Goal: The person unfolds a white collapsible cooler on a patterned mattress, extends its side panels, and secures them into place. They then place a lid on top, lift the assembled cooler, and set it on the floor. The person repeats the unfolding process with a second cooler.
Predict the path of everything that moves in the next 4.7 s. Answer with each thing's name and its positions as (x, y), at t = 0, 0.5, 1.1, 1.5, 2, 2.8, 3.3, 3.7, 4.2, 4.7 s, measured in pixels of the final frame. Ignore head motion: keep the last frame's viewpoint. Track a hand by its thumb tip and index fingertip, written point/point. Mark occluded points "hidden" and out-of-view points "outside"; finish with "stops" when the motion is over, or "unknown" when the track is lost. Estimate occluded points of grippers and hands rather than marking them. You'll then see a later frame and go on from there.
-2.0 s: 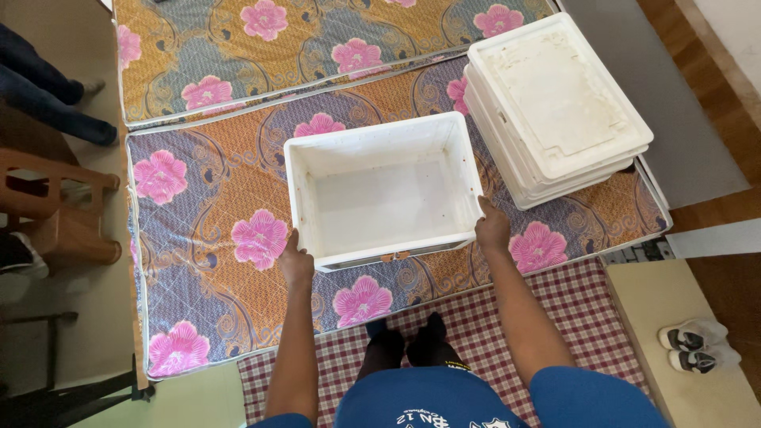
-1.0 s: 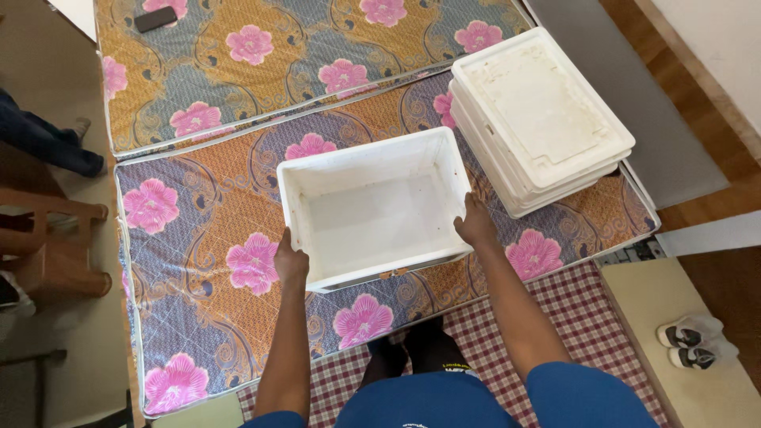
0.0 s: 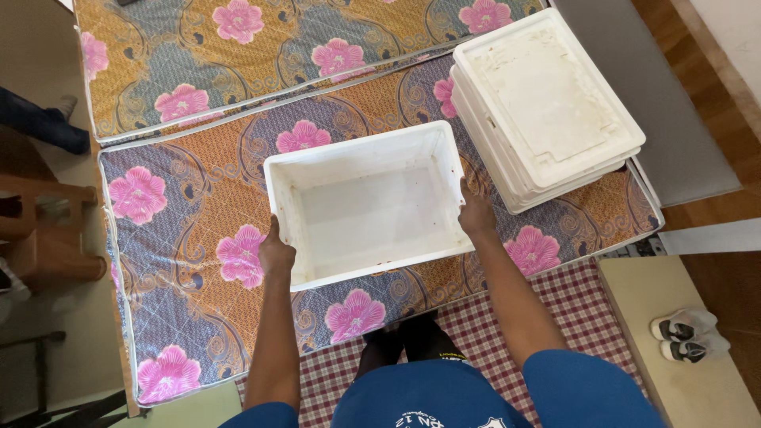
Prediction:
white collapsible cooler body: (367, 204) (368, 207) (370, 203) (375, 207) (378, 209) (383, 209) (382, 216) (373, 210) stops
left hand: (284, 249)/(272, 215) (286, 250)/(273, 217) (286, 257)/(277, 226) (292, 273)/(283, 246) (298, 273)/(285, 253) (334, 288)/(346, 271) (367, 291)/(363, 268) (417, 283)/(401, 255) (474, 289)/(459, 260) (518, 269)/(500, 240)
right hand: (462, 209)/(463, 177) (463, 208)/(461, 179) (470, 212)/(466, 188) (480, 236)/(480, 213) (479, 247)/(484, 232) (479, 261)/(486, 238) (480, 269)/(492, 244) (523, 273)/(543, 257) (578, 285)/(596, 273) (618, 276)/(624, 266)

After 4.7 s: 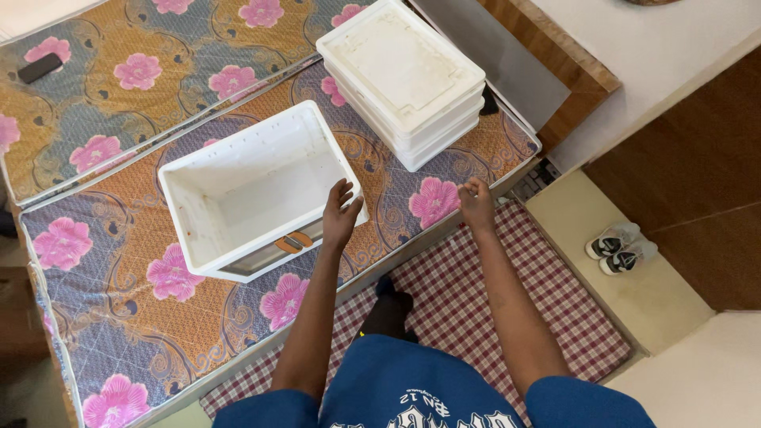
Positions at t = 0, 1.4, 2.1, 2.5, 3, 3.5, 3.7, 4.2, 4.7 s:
white rectangular cooler lid: (400, 64) (400, 64) (400, 64) (394, 66) (398, 66) (402, 68) (403, 67) (402, 46) (410, 58)
left hand: (360, 198)/(344, 179) (349, 99)/(348, 98) (348, 88)/(346, 90) (345, 88)/(344, 91) (343, 90)/(341, 95) (342, 96)/(339, 101) (340, 103)/(337, 106) (330, 112)/(329, 111) (291, 103)/(286, 104)
right hand: (461, 187)/(469, 180) (449, 112)/(448, 114) (429, 116)/(429, 122) (425, 114)/(428, 127) (426, 109)/(439, 120) (439, 97)/(436, 107) (439, 91)/(433, 97) (449, 83)/(443, 85) (484, 89)/(481, 88)

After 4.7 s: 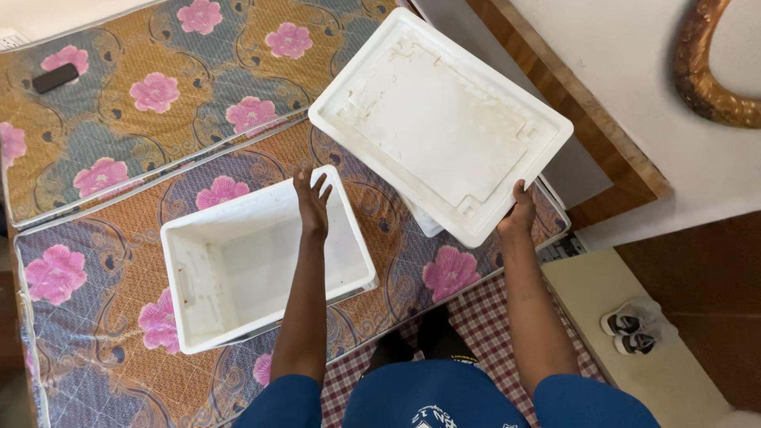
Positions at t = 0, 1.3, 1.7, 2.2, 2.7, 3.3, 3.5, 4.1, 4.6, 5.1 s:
white rectangular cooler lid: (440, 126) (387, 269) (321, 286) (206, 262) (197, 264) (223, 270) stops
left hand: (302, 177)/(297, 167) (247, 304)/(237, 308) (208, 337)/(192, 320) (126, 319)/(115, 310) (128, 320)/(122, 307) (161, 328)/(150, 321) (162, 330)/(151, 323) (164, 332)/(150, 326) (168, 334)/(156, 326) (172, 332)/(157, 325)
right hand: (520, 180)/(515, 171) (508, 264)/(510, 249) (453, 262)/(450, 246) (353, 262)/(363, 225) (338, 254)/(342, 229) (350, 259)/(355, 235) (349, 257)/(357, 235) (352, 259)/(362, 237) (350, 258)/(359, 236) (351, 261)/(359, 242)

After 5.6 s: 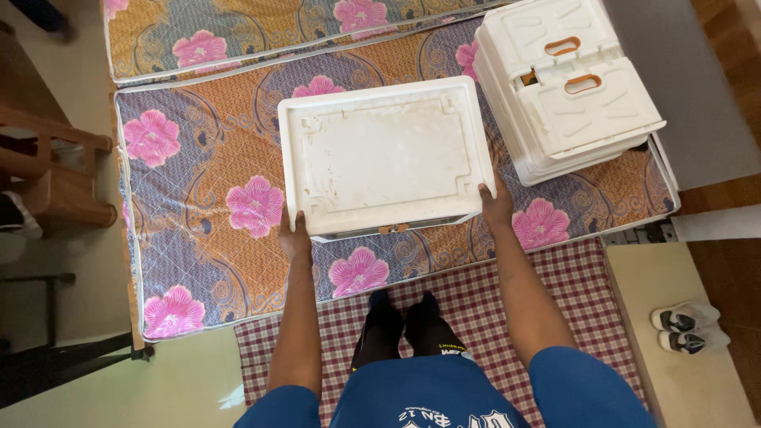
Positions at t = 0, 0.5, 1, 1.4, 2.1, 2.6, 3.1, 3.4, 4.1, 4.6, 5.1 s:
white collapsible cooler body: (391, 229) (391, 229) (391, 229) (391, 229) (391, 229) (391, 229) (393, 225) (395, 230) (424, 266) (495, 325) (563, 398)
white rectangular cooler lid: (386, 155) (387, 159) (386, 155) (384, 153) (384, 154) (385, 152) (388, 158) (390, 161) (435, 174) (518, 194) (586, 239)
left hand: (301, 213)/(286, 206) (291, 216)/(285, 204) (293, 213)/(285, 204) (294, 213)/(286, 203) (299, 209)/(285, 199) (300, 210)/(287, 198) (305, 211)/(289, 200) (303, 212)/(292, 200) (321, 210)/(314, 193) (368, 215)/(370, 185) (411, 244)/(415, 209)
right hand: (480, 186)/(493, 168) (490, 187)/(491, 172) (489, 185)/(493, 169) (486, 183)/(492, 166) (481, 187)/(491, 168) (482, 187)/(492, 169) (479, 181)/(485, 169) (482, 182)/(486, 169) (539, 218)/(548, 207) (623, 274)/(633, 258) (689, 339)/(697, 324)

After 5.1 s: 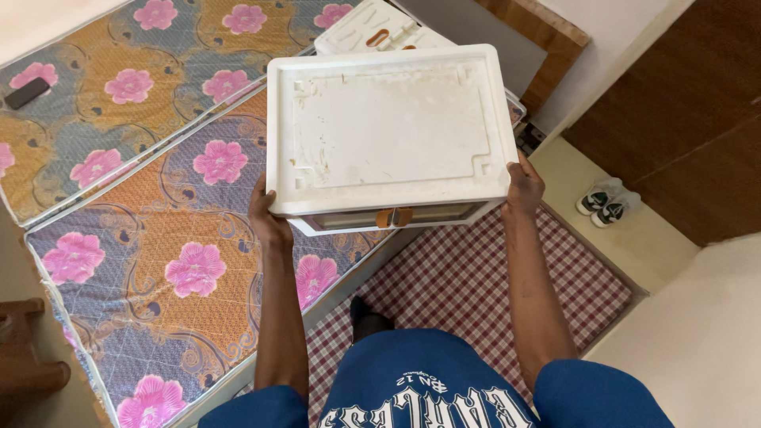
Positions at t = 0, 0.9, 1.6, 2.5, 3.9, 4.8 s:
white collapsible cooler body: (392, 218) (489, 227) (557, 247) hidden hidden hidden
white rectangular cooler lid: (391, 128) (507, 138) (596, 193) (616, 242) (634, 289) (617, 281)
left hand: (271, 196)/(268, 174) (396, 168)/(403, 140) (515, 153)/(524, 137) (566, 197)/(572, 188) (570, 246)/(577, 240) (561, 245)/(562, 239)
right hand: (510, 162)/(514, 151) (659, 224)/(663, 206) (746, 270)/(753, 263) (742, 289)/(745, 288) (717, 316)/(723, 320) (705, 309)/(712, 313)

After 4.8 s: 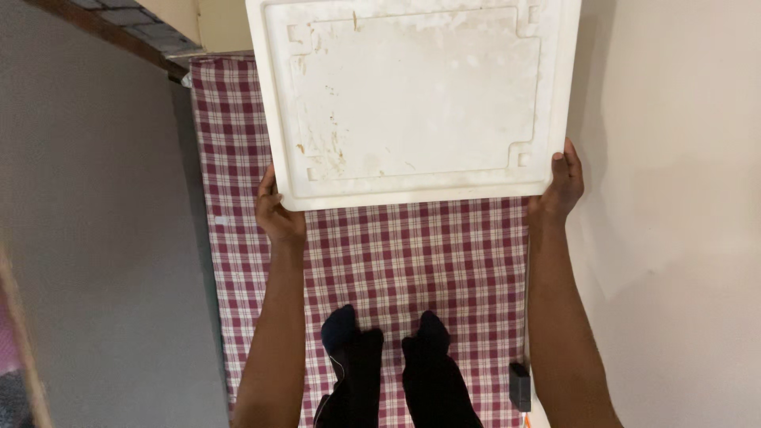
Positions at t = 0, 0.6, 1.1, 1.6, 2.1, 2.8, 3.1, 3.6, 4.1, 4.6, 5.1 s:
white rectangular cooler lid: (414, 93) (313, 160) stops
left hand: (277, 195)/(274, 163) (218, 221)/(212, 195) outside outside unknown
right hand: (557, 149)/(565, 138) (512, 171)/(525, 151) (527, 269)/(516, 206) outside/(570, 353) outside unknown

